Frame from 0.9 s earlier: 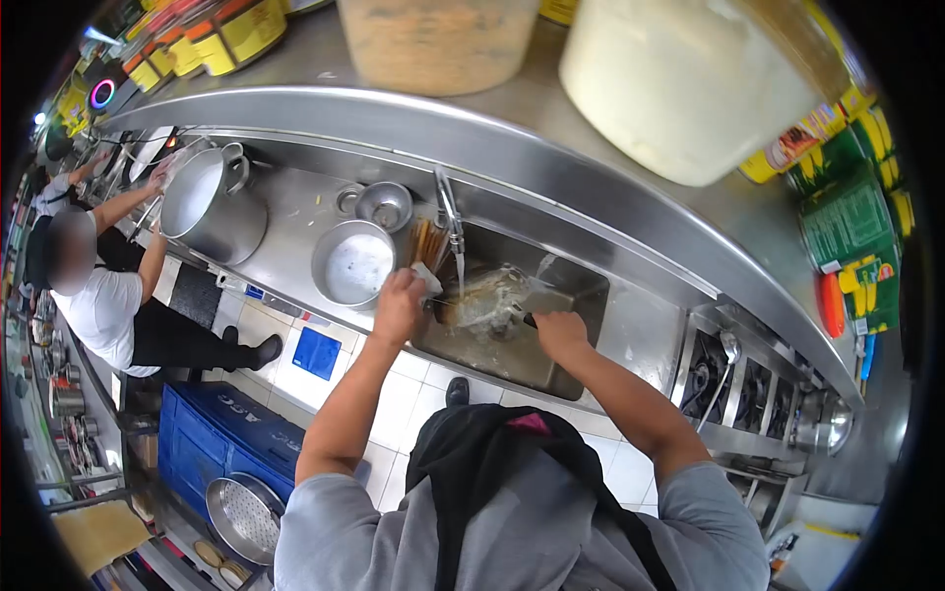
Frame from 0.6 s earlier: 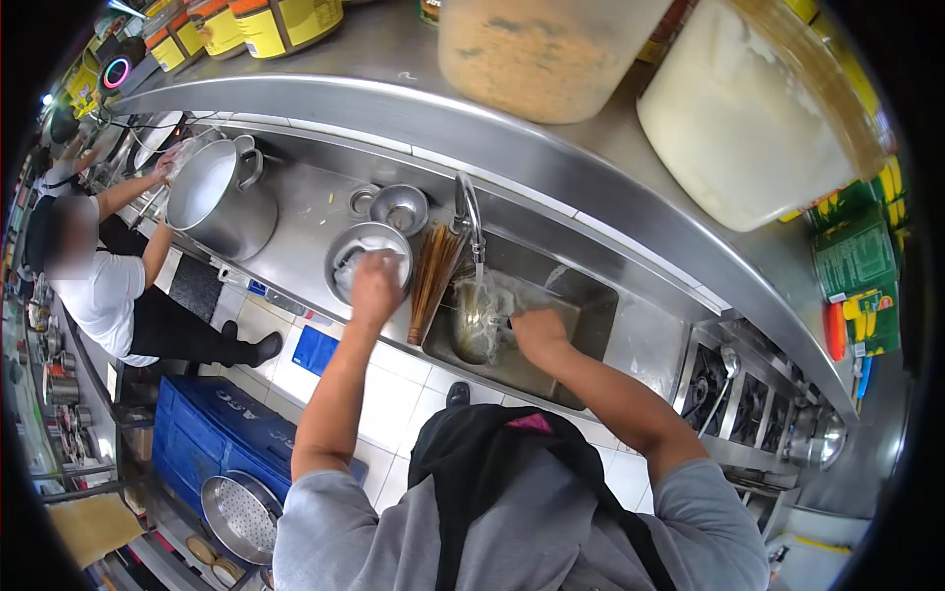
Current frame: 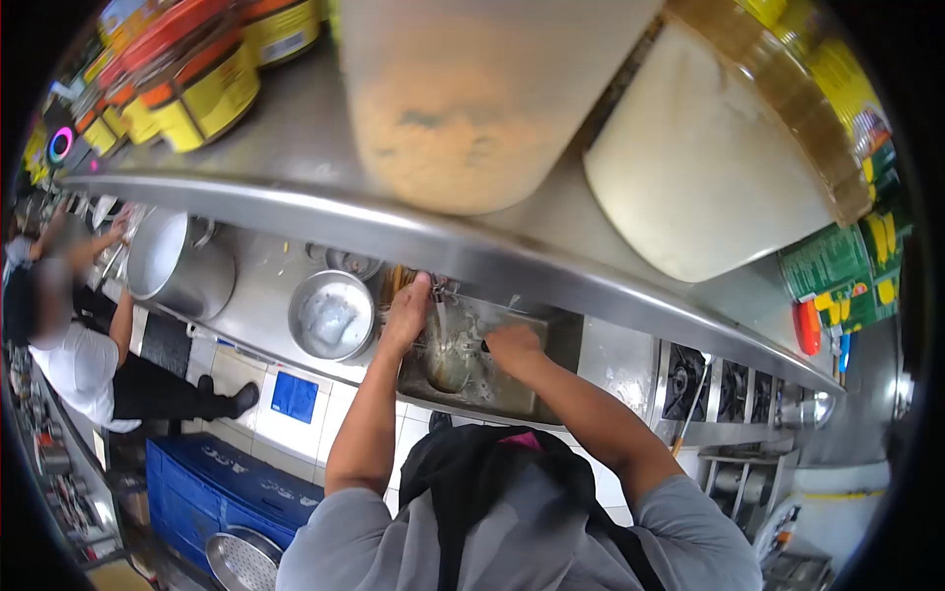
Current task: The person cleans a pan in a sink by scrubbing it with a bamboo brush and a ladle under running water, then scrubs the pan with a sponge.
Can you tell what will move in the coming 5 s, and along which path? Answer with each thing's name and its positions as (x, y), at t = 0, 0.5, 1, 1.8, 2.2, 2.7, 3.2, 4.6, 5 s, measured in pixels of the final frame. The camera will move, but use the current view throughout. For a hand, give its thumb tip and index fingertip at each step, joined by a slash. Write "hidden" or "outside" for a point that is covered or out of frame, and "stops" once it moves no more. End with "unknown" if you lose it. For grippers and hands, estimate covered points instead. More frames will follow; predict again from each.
steel saucepan with black handle: (449, 349) (452, 330) (472, 335) (473, 354) (476, 341) (484, 354) (482, 346) (467, 333) (484, 335)
left hand: (427, 274)/(437, 287) (465, 279)/(470, 270) (469, 269)/(479, 269) (474, 279)/(474, 274) (472, 291)/(480, 284) (478, 278)/(481, 282) (484, 296)/(480, 287) (440, 320)/(447, 315) (492, 313)/(492, 311)
right hand: (499, 344)/(498, 342) (480, 275)/(480, 267) (520, 316)/(520, 311) (557, 360)/(553, 353) (539, 407)/(544, 399) (539, 432)/(540, 427) (532, 443)/(536, 436) (518, 363)/(513, 336) (533, 403)/(543, 392)

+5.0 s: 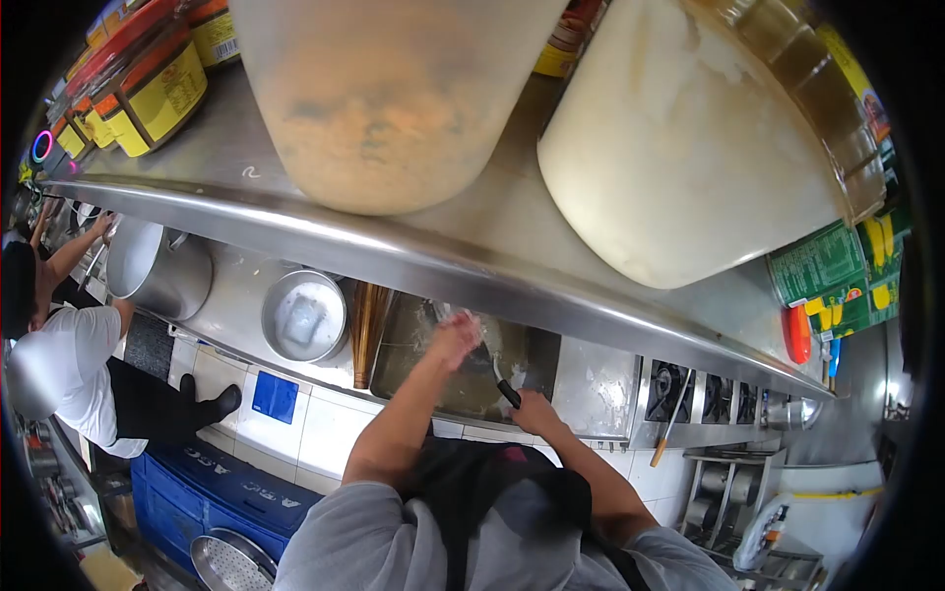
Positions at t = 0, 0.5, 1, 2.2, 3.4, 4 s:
steel saucepan with black handle: (459, 337) (453, 345) (459, 348) (455, 350) (492, 338) (488, 336)
left hand: (467, 314)/(468, 312) (432, 269)/(440, 264) (452, 298)/(446, 291) (501, 334)/(502, 326) (513, 384)/(514, 373) (494, 379)/(500, 361)
right hand: (510, 406)/(519, 395) (507, 430)/(513, 428) (509, 437)/(515, 432) (506, 434)/(514, 431) (514, 439)/(523, 431) (517, 435)/(526, 425)

